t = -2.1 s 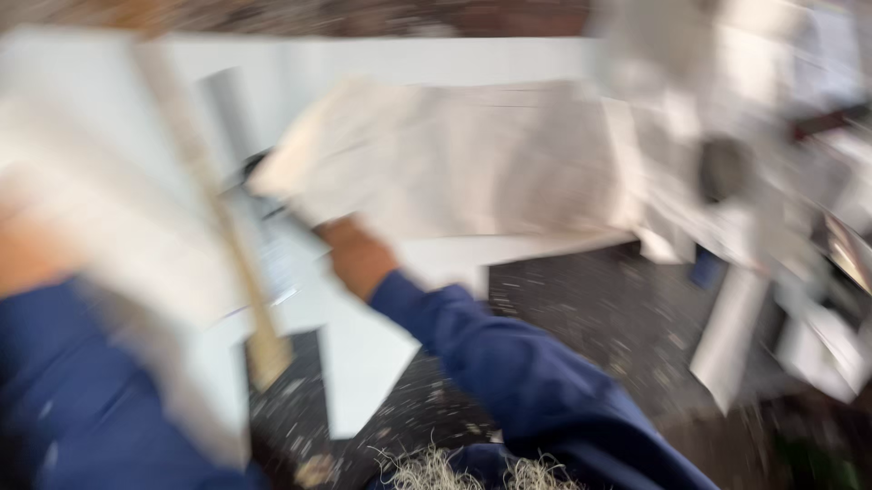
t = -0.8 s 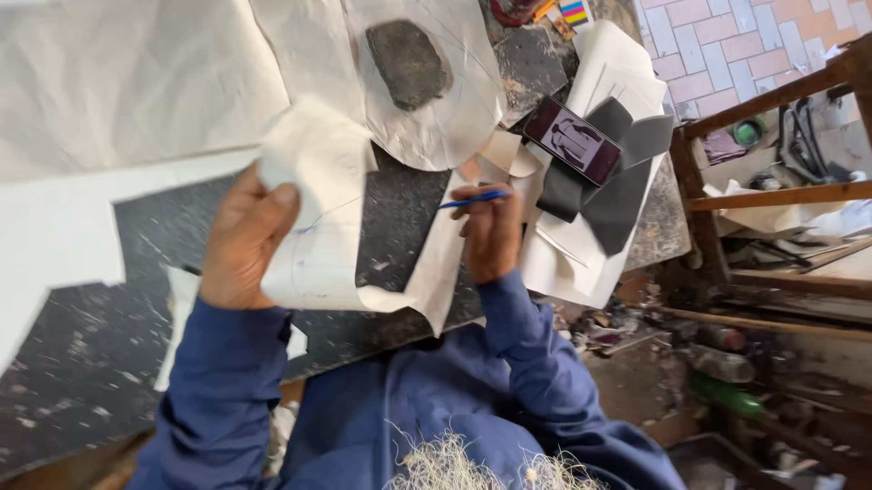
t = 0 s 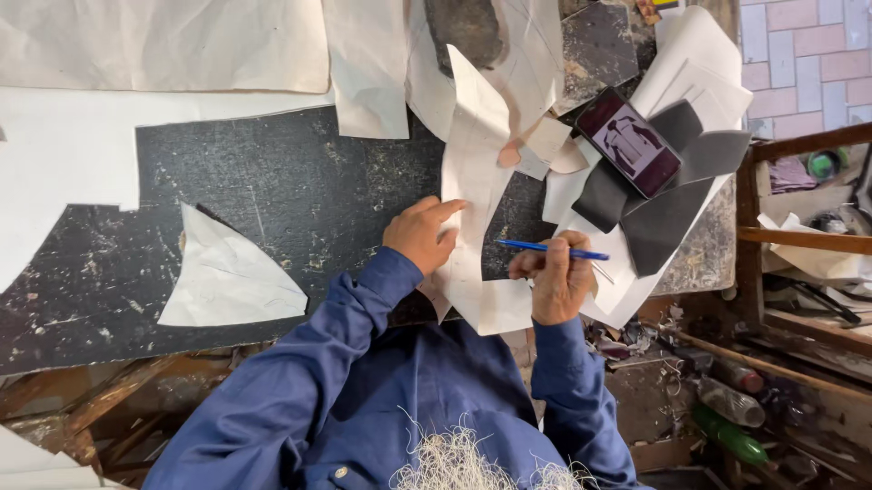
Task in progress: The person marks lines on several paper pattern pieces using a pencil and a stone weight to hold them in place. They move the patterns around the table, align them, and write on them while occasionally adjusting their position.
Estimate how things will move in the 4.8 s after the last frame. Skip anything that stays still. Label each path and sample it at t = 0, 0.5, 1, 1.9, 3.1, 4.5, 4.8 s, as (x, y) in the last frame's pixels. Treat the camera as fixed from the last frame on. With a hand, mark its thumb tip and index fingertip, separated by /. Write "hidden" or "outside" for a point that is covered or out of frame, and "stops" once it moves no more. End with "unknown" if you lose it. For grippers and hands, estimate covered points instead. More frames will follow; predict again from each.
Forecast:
long paper pattern strip: (470, 204) (424, 192) (472, 189) (477, 213) (380, 226) (783, 331) outside
blue pen: (552, 249) (560, 240) (535, 148) (576, 197) (514, 264) (863, 449) (870, 469)
left hand: (451, 229)/(464, 203) (408, 225)/(413, 188) (467, 256)/(469, 217) (445, 254)/(461, 228) (379, 253)/(377, 203) (796, 364)/(840, 293) outside
right hand: (559, 240)/(552, 241) (547, 233)/(543, 219) (490, 166)/(514, 142) (517, 199)/(548, 191) (491, 259)/(487, 245) (822, 433)/(833, 420) (846, 445)/(855, 439)

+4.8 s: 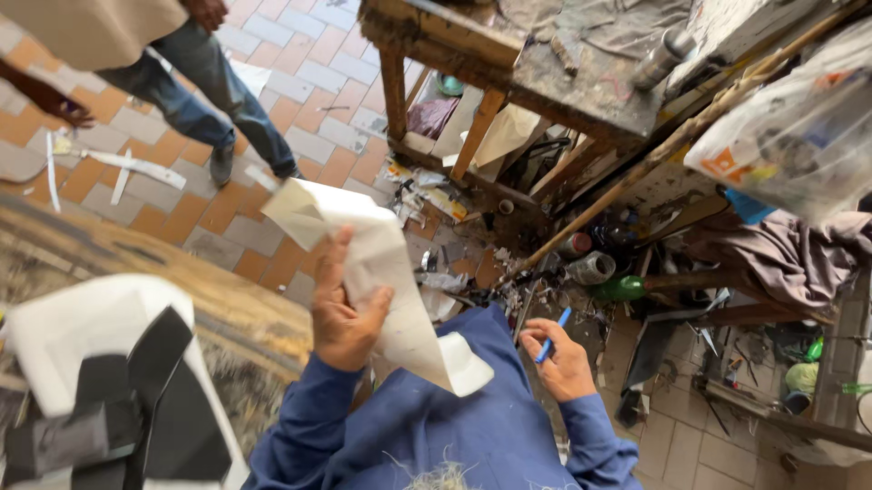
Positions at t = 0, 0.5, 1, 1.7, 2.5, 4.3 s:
long paper pattern strip: (388, 293) outside (558, 66) (553, 42) (527, 85) hidden
blue pen: (552, 335) (616, 44) (624, 64) (577, 45) (584, 66) hidden
left hand: (387, 289)/(346, 228) (578, 24)/outside (561, 42)/outside (540, 40)/(544, 13) (425, 293)/(420, 282) unknown
right hand: (528, 336)/(532, 319) (554, 71)/(577, 46) (579, 70)/(608, 54) (543, 65)/(562, 38) (556, 114)/(571, 49) outside

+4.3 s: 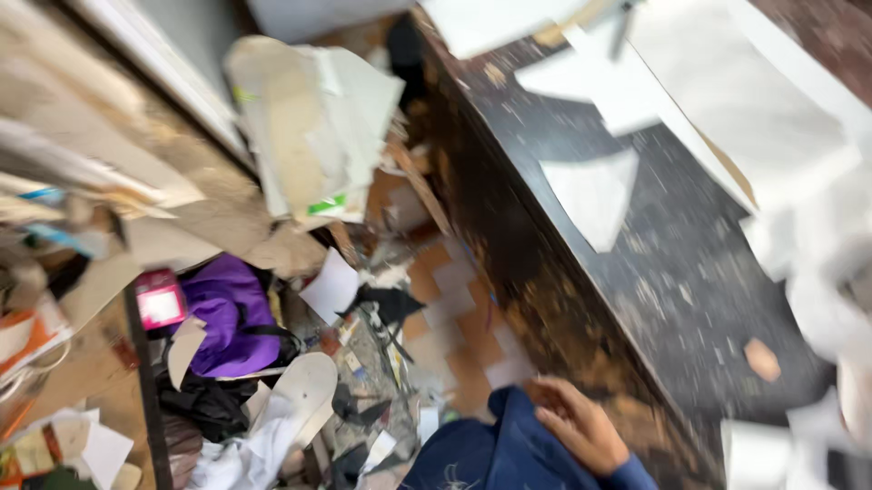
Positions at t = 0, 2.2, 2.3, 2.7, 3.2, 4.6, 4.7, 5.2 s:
right hand: (544, 415)/(540, 384) (870, 283)/outside (867, 281)/outside outside outside outside outside (871, 312)/outside

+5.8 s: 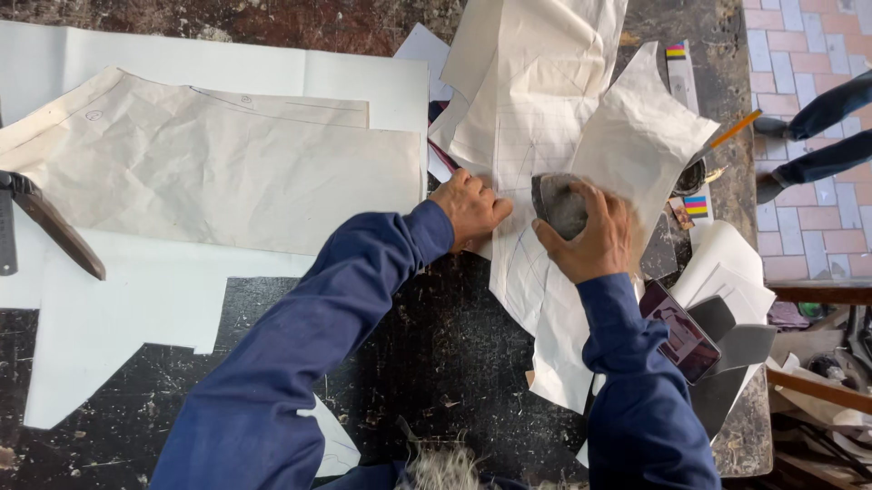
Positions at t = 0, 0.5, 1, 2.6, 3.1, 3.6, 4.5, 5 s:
triangular paper pattern piece: (334, 442) (334, 442) hidden (250, 458) (429, 403) (633, 351) hidden hidden
large cream paper pattern: (218, 166) (218, 166) (218, 166) (218, 166) (218, 166) (218, 166) (260, 171) (265, 175)
large white sheet with cut edge: (129, 299) (129, 299) (129, 299) (129, 299) (129, 299) (129, 299) (83, 325) (96, 318)
dark stone weight: (561, 207) (561, 214) (550, 181) (563, 187) stops
rounded paper pattern with ruled lines: (538, 136) (538, 136) (551, 104) (579, 115) stops
left hand: (468, 221)/(493, 202) (454, 264)/(477, 221) (519, 158)/(528, 135) (55, 400)/(50, 396) unknown
right hand: (537, 228)/(574, 187) (537, 236)/(577, 196) (529, 205)/(563, 167) (300, 432)/(316, 368) (508, 373)/(513, 370) (638, 326)/(678, 323) (409, 222)/(441, 228) (420, 210)/(437, 213)

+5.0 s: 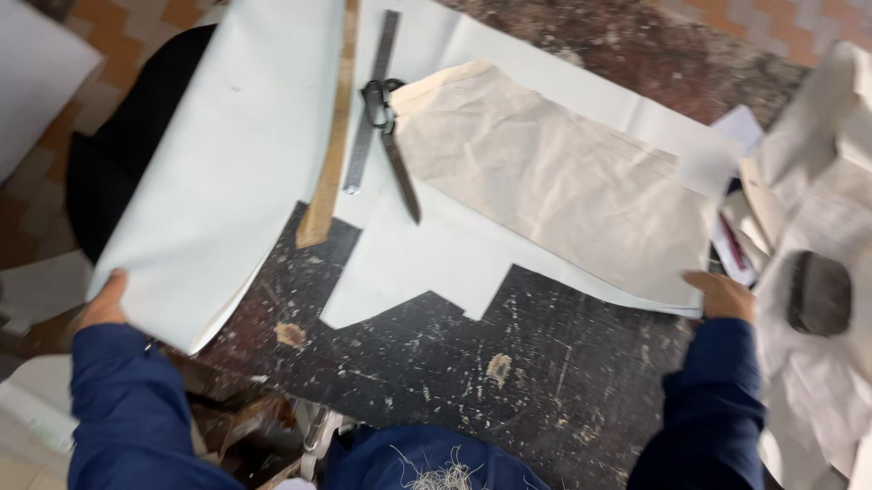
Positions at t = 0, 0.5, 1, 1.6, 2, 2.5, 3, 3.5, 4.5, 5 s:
large cream paper pattern: (552, 184) (546, 203) (524, 275) (527, 281) (527, 281) (512, 282) (504, 276) (512, 284) (507, 253) (516, 257)
large white sheet with cut edge: (381, 252) (383, 273) (360, 336) (378, 337) stops
black-handled tailor's scissors: (390, 140) (390, 140) (390, 140) (390, 140) (347, 236) (295, 198) stops
steel ruler: (372, 103) (372, 103) (372, 103) (372, 103) (346, 193) (314, 170) (292, 190) stops
curved wooden ruler: (341, 88) (341, 88) (341, 88) (341, 88) (320, 174) (286, 136) (292, 105) stops
left hand: (122, 251)/(129, 257) (119, 296)/(109, 326) (102, 351)/(80, 414) (244, 306)/(192, 292) (364, 277)/(325, 230) (310, 236)/(275, 196) (372, 222)/(347, 197) (376, 223)/(352, 204) (364, 194)/(346, 192) (363, 192)/(343, 189)
right hand: (675, 264)/(683, 271) (679, 304)/(706, 310) (660, 387)/(691, 391) (630, 378)/(670, 366) (557, 343)/(594, 310) (555, 343)/(597, 309) (582, 326)/(618, 292) (653, 320)/(669, 305) (667, 277)/(704, 276) (662, 277)/(703, 276)

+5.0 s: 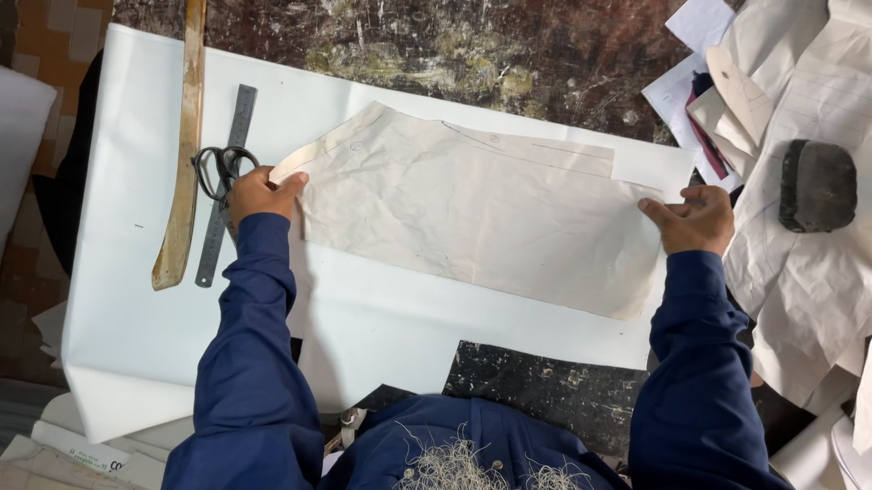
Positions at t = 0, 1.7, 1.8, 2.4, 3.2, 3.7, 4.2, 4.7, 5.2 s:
triangular paper pattern piece: (864, 402) (864, 402) (864, 402) (864, 402) (864, 402) (864, 402) (864, 402) outside (772, 376)
large cream paper pattern: (477, 211) (503, 251) (498, 252) (465, 253) (461, 256) (468, 254) stops
large white sheet with cut edge: (368, 306) (366, 323) (362, 324) (359, 339) (369, 344) (433, 359) stops
left hand: (302, 178)/(283, 179) (303, 221)/(273, 207) (309, 217)/(273, 201) (312, 228)/(292, 222) (306, 229)/(283, 217) (452, 303)/(447, 291) (599, 406)/(592, 396) (866, 445)/(856, 398) (746, 401)/(759, 375)

